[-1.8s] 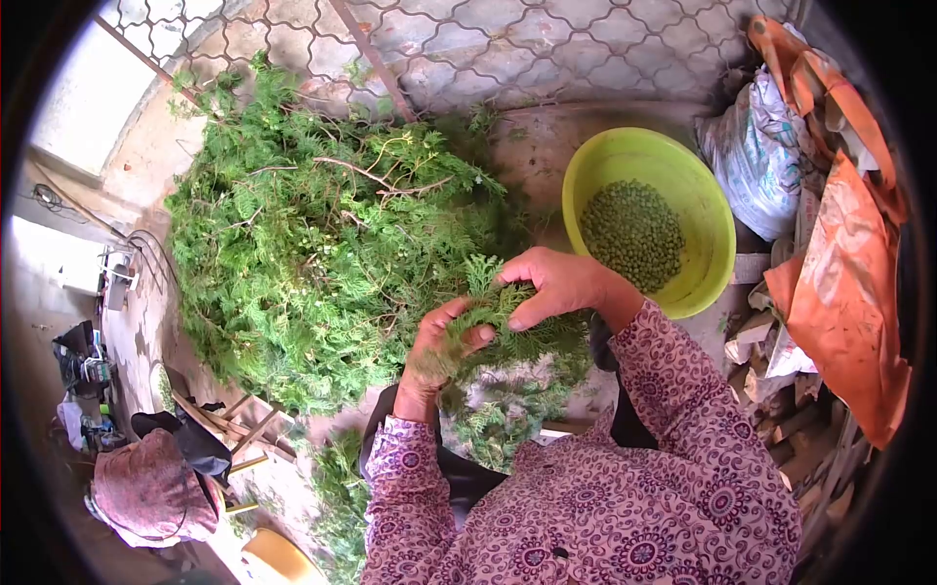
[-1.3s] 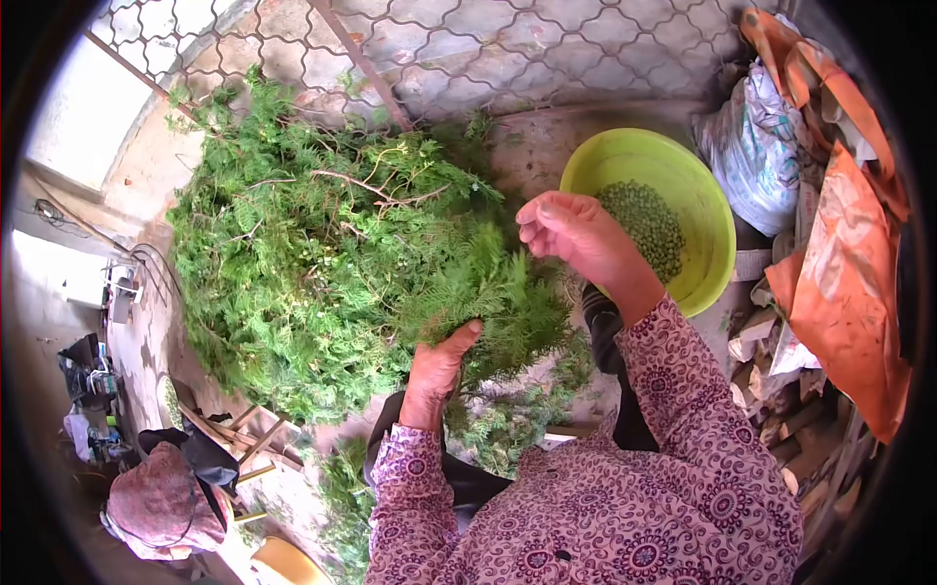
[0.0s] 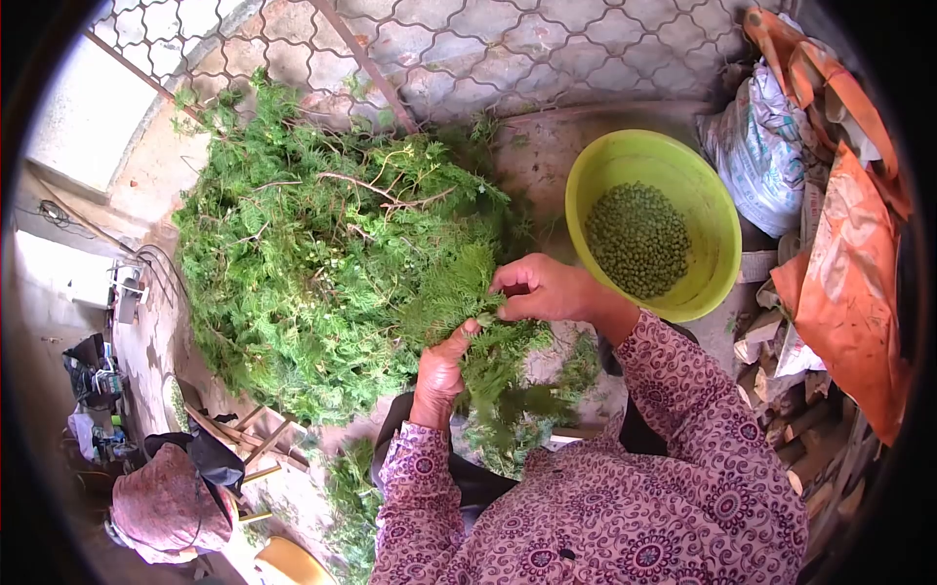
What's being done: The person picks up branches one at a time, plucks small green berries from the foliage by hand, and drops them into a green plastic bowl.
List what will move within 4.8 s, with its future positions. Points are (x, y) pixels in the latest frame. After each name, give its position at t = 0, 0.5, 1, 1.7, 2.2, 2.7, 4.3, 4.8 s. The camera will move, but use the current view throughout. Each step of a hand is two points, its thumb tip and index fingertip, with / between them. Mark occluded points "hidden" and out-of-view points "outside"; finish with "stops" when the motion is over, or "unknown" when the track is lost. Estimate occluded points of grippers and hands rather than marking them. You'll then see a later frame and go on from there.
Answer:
leafy cypress branch: (480, 331) (483, 322) (481, 318) (472, 347) (494, 364) (485, 351) (235, 513) hidden
left hand: (471, 324)/(471, 311) (479, 321)/(475, 308) (468, 312)/(463, 300) (448, 311)/(466, 319) (410, 331)/(428, 317) (396, 360)/(406, 332) (172, 543)/(163, 533) (303, 522)/(284, 519)
right hand: (501, 315)/(496, 304) (504, 313)/(508, 298) (537, 257)/(535, 257) (510, 300)/(503, 302) (669, 216)/(673, 195) (679, 251)/(680, 235) (613, 348)/(600, 324) (585, 340)/(596, 332)

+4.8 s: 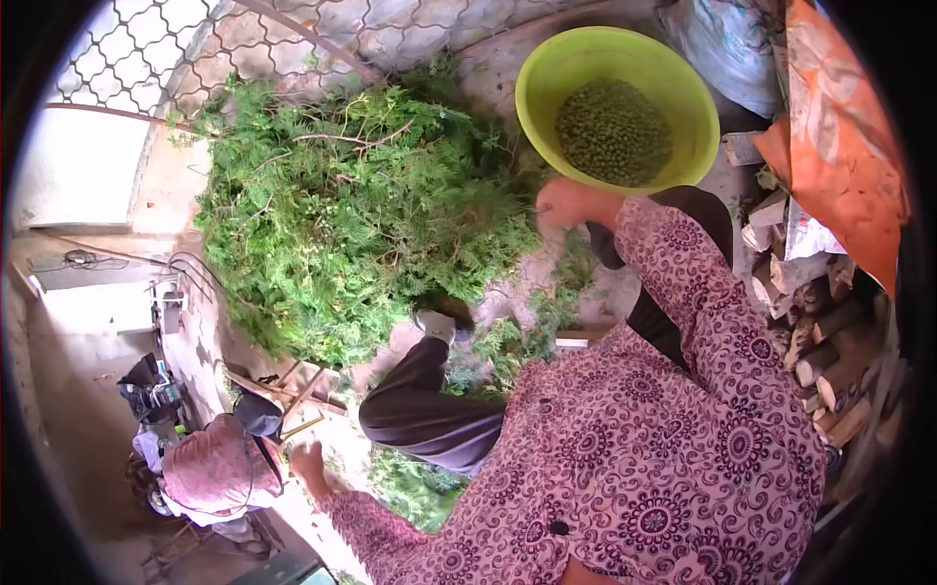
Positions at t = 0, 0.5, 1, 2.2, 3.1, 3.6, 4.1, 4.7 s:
forked cypress branch with berry clusters: hidden (477, 222) (463, 225) (446, 254) (396, 188) (400, 181) (402, 189) (400, 192)
left hand: (321, 445)/(306, 446) (380, 268)/(364, 255) (369, 260)/(353, 248) (408, 251)/(401, 238) (390, 202)/(388, 206) (405, 194)/(402, 185) (389, 190)/(389, 188) (395, 203)/(392, 198)
right hand: (544, 222)/(557, 214) (506, 260)/(511, 250) (447, 238)/(450, 239) (401, 218)/(395, 219) (401, 151)/(402, 131) (404, 173)/(406, 159) (406, 129)/(401, 120) (408, 159)/(418, 156)

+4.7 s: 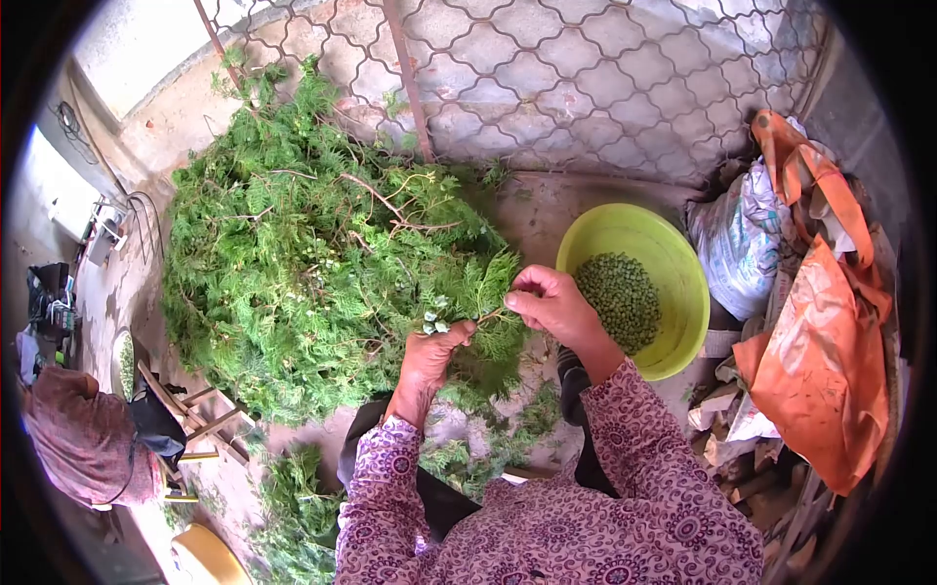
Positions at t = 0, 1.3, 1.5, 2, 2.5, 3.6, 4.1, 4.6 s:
forked cypress branch with berry clusters: (477, 319) (488, 349) (490, 353) (497, 363) (500, 368) (509, 385) (503, 392) (505, 396)
left hand: (470, 327)/(464, 319) (465, 356)/(449, 336) (469, 358)/(453, 336) (472, 367)/(450, 336) (470, 381)/(455, 346) (501, 359)/(501, 354) (483, 375)/(490, 350) (490, 376)/(492, 363)
right hand: (512, 297)/(519, 297) (520, 295)/(515, 296) (505, 314)/(494, 315) (487, 346)/(477, 347) (496, 367)/(488, 373) (501, 345)/(503, 335) (540, 288)/(532, 292) (494, 357)/(492, 350)

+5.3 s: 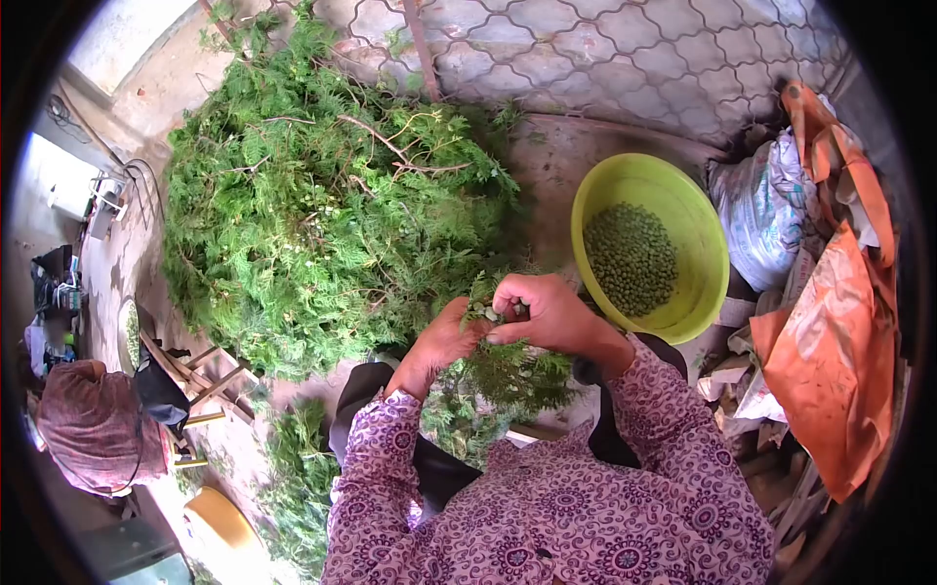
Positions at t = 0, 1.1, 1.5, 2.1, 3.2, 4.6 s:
forked cypress branch with berry clusters: (512, 357) (511, 365) (510, 361) (374, 309) (355, 311) (401, 203)
left hand: (487, 318)/(487, 314) (503, 336)/(500, 317) (496, 347)/(502, 316) (305, 270)/(328, 266) (289, 285)/(303, 275) (307, 258)/(322, 252)
right hand: (499, 332)/(508, 311) (498, 330)/(489, 312) (534, 258)/(529, 264) (642, 197)/(655, 177) (397, 307)/(396, 311) (474, 317)/(496, 329)

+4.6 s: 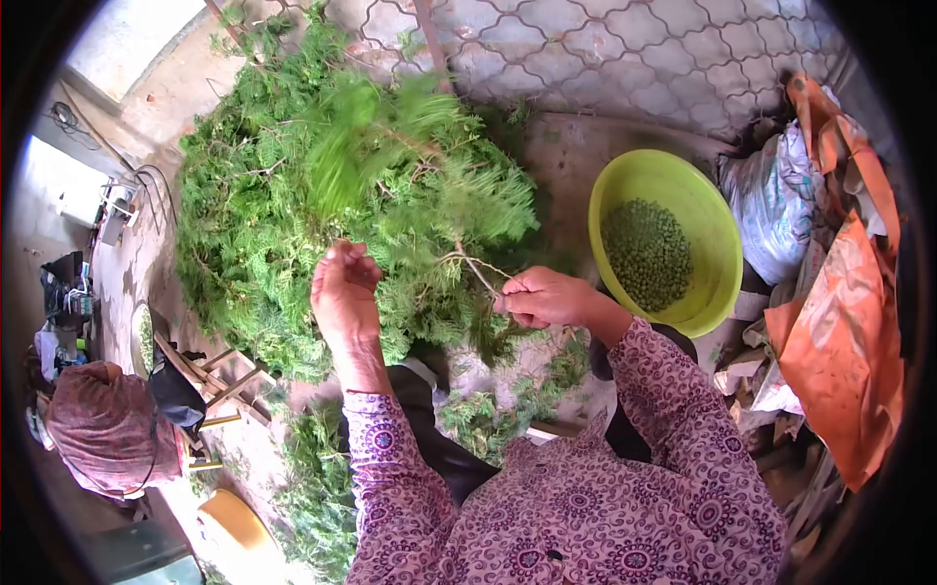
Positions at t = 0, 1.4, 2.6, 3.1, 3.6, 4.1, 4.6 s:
forked cypress branch with berry clusters: (427, 197) (518, 246) (534, 262) (537, 269) (541, 264) (548, 228) (540, 217)
left hand: (333, 253)/(349, 247) (480, 254)/(474, 257) (502, 264)/(501, 250) (507, 276)/(508, 261) (490, 288)/(490, 258) (417, 233)/(425, 228) (387, 226)/(406, 234)
right hand: (502, 309)/(523, 321) (591, 210)/(566, 219) (522, 265)/(514, 263) (526, 250)/(525, 260) (543, 252)/(540, 258) (648, 237)/(640, 202) (486, 309)/(476, 288)

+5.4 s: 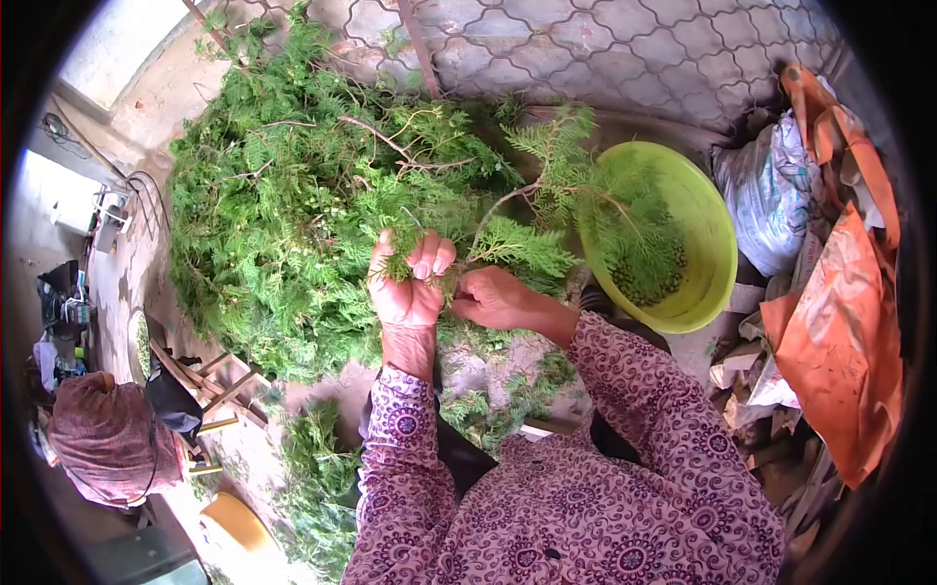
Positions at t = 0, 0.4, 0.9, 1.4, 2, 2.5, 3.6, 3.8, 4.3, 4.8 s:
forked cypress branch with berry clusters: (527, 216) (537, 198) (501, 217) (428, 232) (436, 242) (465, 218) (460, 236) (458, 241) (450, 257) (461, 254)
left hand: (379, 229)/(394, 255) (500, 295)/(473, 247) (496, 282)/(504, 283) (417, 247)/(424, 249) (440, 253)/(452, 261) (453, 259)/(426, 268) (483, 266)/(476, 259) (482, 266)/(478, 262) (458, 279)/(456, 269) (469, 280)/(470, 271)
right hand: (452, 309)/(453, 294) (496, 258)/(495, 263) (521, 192)/(497, 215) (496, 240)/(489, 236) (494, 281)/(471, 250) (497, 250)/(496, 252) (500, 246)/(506, 249) (493, 255)/(502, 257) (498, 271)/(489, 271) (499, 260)/(497, 272)

